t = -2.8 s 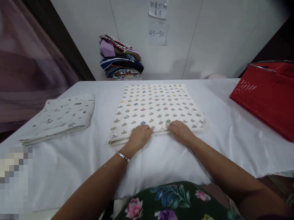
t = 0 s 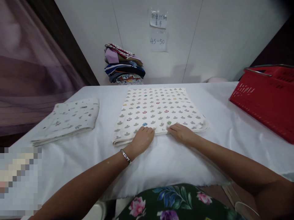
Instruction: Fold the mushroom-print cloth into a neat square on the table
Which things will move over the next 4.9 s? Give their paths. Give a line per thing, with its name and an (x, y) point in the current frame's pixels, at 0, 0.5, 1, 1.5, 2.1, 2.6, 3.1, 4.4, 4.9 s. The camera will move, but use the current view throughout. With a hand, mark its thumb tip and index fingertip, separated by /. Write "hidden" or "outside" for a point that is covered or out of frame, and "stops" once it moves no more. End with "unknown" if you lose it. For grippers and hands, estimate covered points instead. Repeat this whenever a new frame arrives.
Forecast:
white mushroom-print cloth: (158, 109) (158, 108) (157, 105) (156, 109) (154, 107) (161, 84) (158, 109) (163, 115) (161, 115)
left hand: (150, 134)/(153, 135) (157, 135)/(157, 133) (153, 126)/(157, 123) (154, 136)/(157, 136) (152, 135)/(158, 136) (149, 95)/(153, 94) (157, 138)/(165, 138) (127, 143)/(125, 138) (116, 142)/(119, 136)
right hand: (172, 132)/(167, 132) (177, 130)/(169, 127) (178, 123)/(172, 123) (180, 131)/(176, 132) (202, 128)/(196, 127) (208, 80)/(204, 80) (211, 127)/(206, 127) (156, 135)/(151, 135) (152, 138)/(148, 139)

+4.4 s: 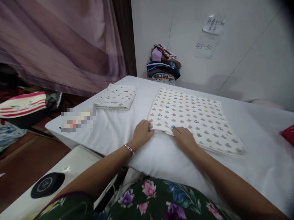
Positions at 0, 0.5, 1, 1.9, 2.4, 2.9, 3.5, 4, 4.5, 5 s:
white mushroom-print cloth: (191, 118) (189, 117) (188, 116) (186, 115) (186, 115) (186, 115) (186, 115) (183, 113) (183, 110) (186, 110)
left hand: (151, 130)/(151, 125) (144, 125)/(147, 122) (143, 130)/(147, 127) (143, 131)/(146, 129) (146, 131)/(147, 133) (145, 131)/(146, 134) (154, 105)/(152, 106) (157, 98)/(156, 98) (164, 116)/(165, 112) (169, 133)/(175, 127)
right hand: (177, 134)/(172, 132) (173, 135)/(169, 134) (164, 134)/(159, 132) (157, 134)/(156, 134) (160, 134)/(157, 134) (159, 135)/(156, 135) (155, 136)/(151, 132) (152, 137)/(150, 132) (152, 136)/(153, 129) (224, 141)/(220, 137)

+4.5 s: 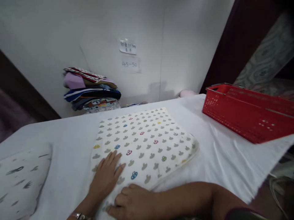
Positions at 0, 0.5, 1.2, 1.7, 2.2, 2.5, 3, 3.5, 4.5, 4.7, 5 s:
white mushroom-print cloth: (140, 141) (142, 145) (141, 145) (146, 143) (147, 144) stops
left hand: (122, 166)/(121, 156) (137, 194)/(141, 175) (197, 151)/(193, 150) (196, 148)/(194, 153) (196, 149)/(195, 153) (195, 144)/(193, 144) (198, 151)/(197, 155) (200, 152)/(198, 157) (196, 147)/(194, 151) (199, 149)/(197, 155) (197, 148)/(196, 156)
right hand: outside/(109, 212) (189, 157)/(184, 155) (199, 139)/(200, 145) (199, 145)/(201, 151) (197, 150)/(199, 152) (202, 148)/(202, 149) (202, 147)/(203, 148) (200, 147)/(202, 149) (200, 149)/(202, 149) (200, 148)/(201, 149) (198, 148)/(200, 149)

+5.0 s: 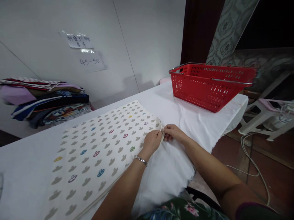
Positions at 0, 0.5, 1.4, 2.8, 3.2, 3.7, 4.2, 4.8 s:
white mushroom-print cloth: (107, 142) (108, 142) (108, 143) (109, 145) (109, 144) (111, 144) (103, 138) (59, 90)
left hand: (160, 132)/(161, 139) (154, 131)/(156, 131) (163, 139)/(164, 136) outside/(78, 211) outside unknown
right hand: (161, 131)/(164, 132) (164, 132)/(165, 131) (162, 131)/(166, 131) (167, 135)/(165, 137) (171, 139)/(165, 137) (166, 140)/(157, 139) (147, 114)/(147, 117) (129, 64)/(127, 64)

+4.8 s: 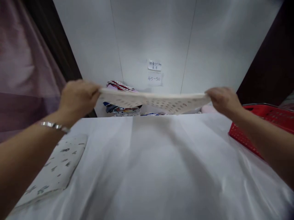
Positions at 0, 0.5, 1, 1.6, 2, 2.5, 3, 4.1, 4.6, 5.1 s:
white mushroom-print cloth: (155, 103) (151, 142) (152, 154) (153, 161) (155, 164) (155, 165) (155, 163) (151, 157) (151, 156) (150, 153)
left hand: (100, 89)/(100, 89) (92, 185)/(102, 180) outside/(91, 215) (117, 215)/(128, 203) (144, 206)/(149, 205) (156, 216)/(158, 207) (165, 207)/(164, 208) (167, 211)/(172, 208) (159, 182)/(160, 169) (157, 185)/(160, 169)
right hand: (212, 95)/(206, 93) (206, 172)/(197, 173) (215, 203)/(204, 199) (199, 201)/(189, 196) (191, 201)/(183, 197) (186, 213)/(181, 205) (185, 208)/(182, 208) (212, 213)/(200, 203) (209, 191)/(198, 185) (161, 131)/(162, 126)

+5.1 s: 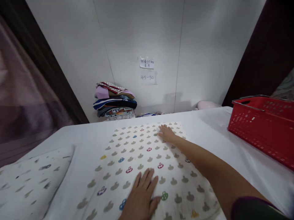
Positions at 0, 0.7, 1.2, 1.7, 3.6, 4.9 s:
white mushroom-print cloth: (147, 160) (147, 159) (147, 160) (148, 159) (147, 160) (154, 165)
left hand: (156, 198)/(159, 178) (155, 197)/(159, 178) (156, 196)/(158, 177) (156, 197)/(158, 177) (155, 196)/(158, 178) (116, 130)/(114, 132)
right hand: (158, 133)/(159, 127) (173, 122)/(173, 120) (179, 124)/(177, 123) (176, 127)/(174, 127) (178, 120)/(179, 119) unknown

